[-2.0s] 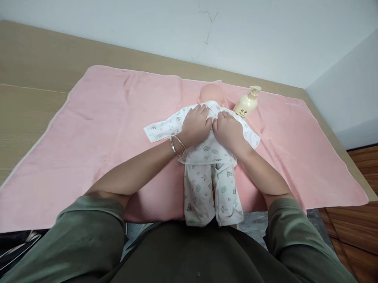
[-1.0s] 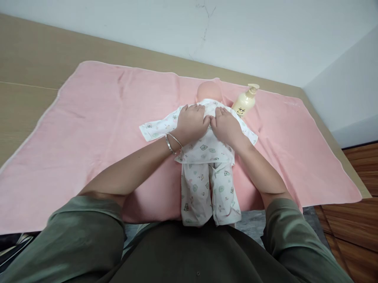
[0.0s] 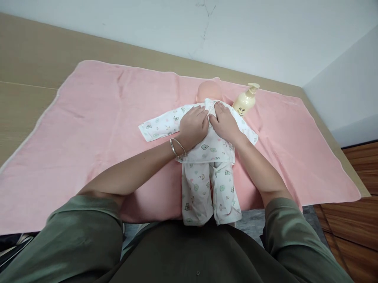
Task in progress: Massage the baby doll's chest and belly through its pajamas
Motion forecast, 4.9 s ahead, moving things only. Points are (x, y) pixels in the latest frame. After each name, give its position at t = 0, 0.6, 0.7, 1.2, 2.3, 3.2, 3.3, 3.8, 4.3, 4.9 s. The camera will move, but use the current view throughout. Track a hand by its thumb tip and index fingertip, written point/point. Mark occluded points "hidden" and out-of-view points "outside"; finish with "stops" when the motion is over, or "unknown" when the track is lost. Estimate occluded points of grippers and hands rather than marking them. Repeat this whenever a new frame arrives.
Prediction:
left hand: (206, 117)/(210, 111) (204, 116)/(206, 105) (205, 116)/(206, 105) (203, 115)/(202, 104) (205, 116)/(202, 105) (206, 115)/(204, 112) (206, 115)/(203, 109) (206, 115)/(205, 106) stops
right hand: (210, 115)/(213, 104) (211, 119)/(210, 104) (211, 119)/(210, 105) (211, 119)/(210, 105) (212, 118)/(210, 113) (212, 114)/(213, 105) (212, 117)/(213, 109) (211, 117)/(211, 103) stops

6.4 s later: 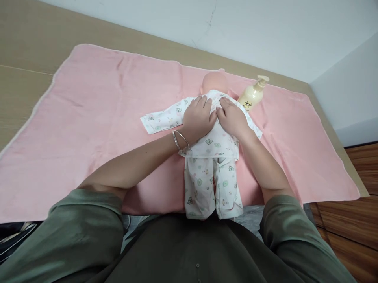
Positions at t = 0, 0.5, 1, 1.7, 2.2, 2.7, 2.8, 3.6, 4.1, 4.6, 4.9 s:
right hand: (219, 108)/(215, 104) (221, 109)/(217, 113) (218, 108)/(219, 97) (217, 108)/(217, 98) (217, 108)/(217, 98) (217, 112)/(215, 100) (218, 108)/(218, 98) (219, 107)/(220, 98) (219, 108)/(220, 98) (218, 108)/(220, 97) (219, 113)/(217, 105)

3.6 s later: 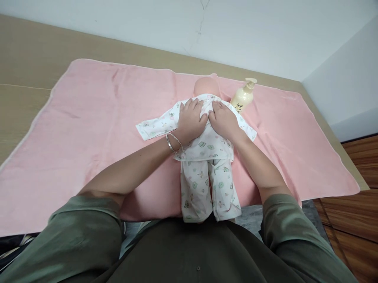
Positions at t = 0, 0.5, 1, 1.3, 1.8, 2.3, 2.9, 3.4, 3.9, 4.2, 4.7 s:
left hand: (204, 114)/(204, 102) (203, 114)/(204, 102) (206, 117)/(206, 104) (205, 115)/(206, 104) (205, 116)/(203, 105) (206, 116)/(202, 103) (206, 116)/(203, 101) (209, 119)/(206, 105) (207, 120)/(206, 109) (207, 116)/(206, 110) (205, 113)/(205, 101)
right hand: (211, 111)/(212, 101) (211, 111)/(212, 101) (210, 111)/(212, 101) (212, 116)/(210, 109) (212, 114)/(211, 114) (214, 115)/(212, 118) (214, 114)/(212, 120) (214, 110)/(212, 107) (213, 110)/(211, 103) (212, 109)/(210, 103) (214, 106)/(209, 92)

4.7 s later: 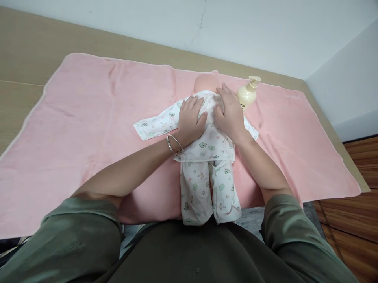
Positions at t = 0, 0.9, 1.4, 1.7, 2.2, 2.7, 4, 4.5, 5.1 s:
left hand: (206, 112)/(206, 100) (202, 113)/(206, 102) (227, 128)/(220, 133) (241, 79)/(245, 82) (223, 78)/(235, 80) (202, 87)/(226, 91) (233, 176)/(234, 178) unknown
right hand: (216, 105)/(210, 90) (209, 113)/(204, 101) (254, 80)/(243, 67) (247, 81)/(247, 68) (237, 78)/(239, 74) (227, 87)/(239, 72) unknown

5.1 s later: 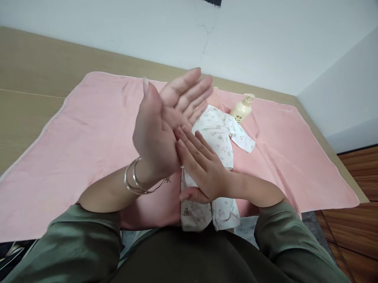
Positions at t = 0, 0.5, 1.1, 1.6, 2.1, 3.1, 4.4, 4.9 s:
left hand: (141, 70)/(208, 72) (201, 107)/(206, 102) (204, 123)/(209, 112) (206, 124)/(207, 113) (206, 124)/(207, 113) (206, 124)/(205, 113) (205, 124)/(205, 114) (201, 123)/(204, 113)
right hand: (166, 204)/(159, 152) (200, 129)/(196, 117) (209, 125)/(207, 115) (210, 120)/(213, 111) (213, 118)/(213, 120) (211, 121)/(211, 115) (213, 116)/(211, 117) (210, 121)/(202, 109)

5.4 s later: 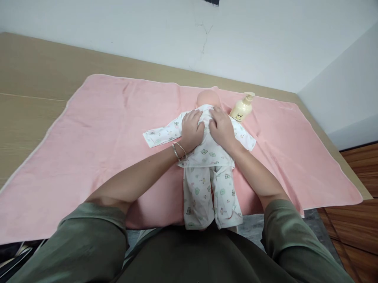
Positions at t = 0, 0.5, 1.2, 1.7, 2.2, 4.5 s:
left hand: (200, 123)/(205, 113) (201, 123)/(204, 113) (211, 105)/(214, 102) (225, 79)/(238, 85) (210, 97)/(222, 99) unknown
right hand: (213, 119)/(207, 110) (211, 122)/(208, 113) (207, 123)/(207, 117) (240, 103)/(243, 86) (239, 101)/(238, 92) (185, 153)/(182, 114)

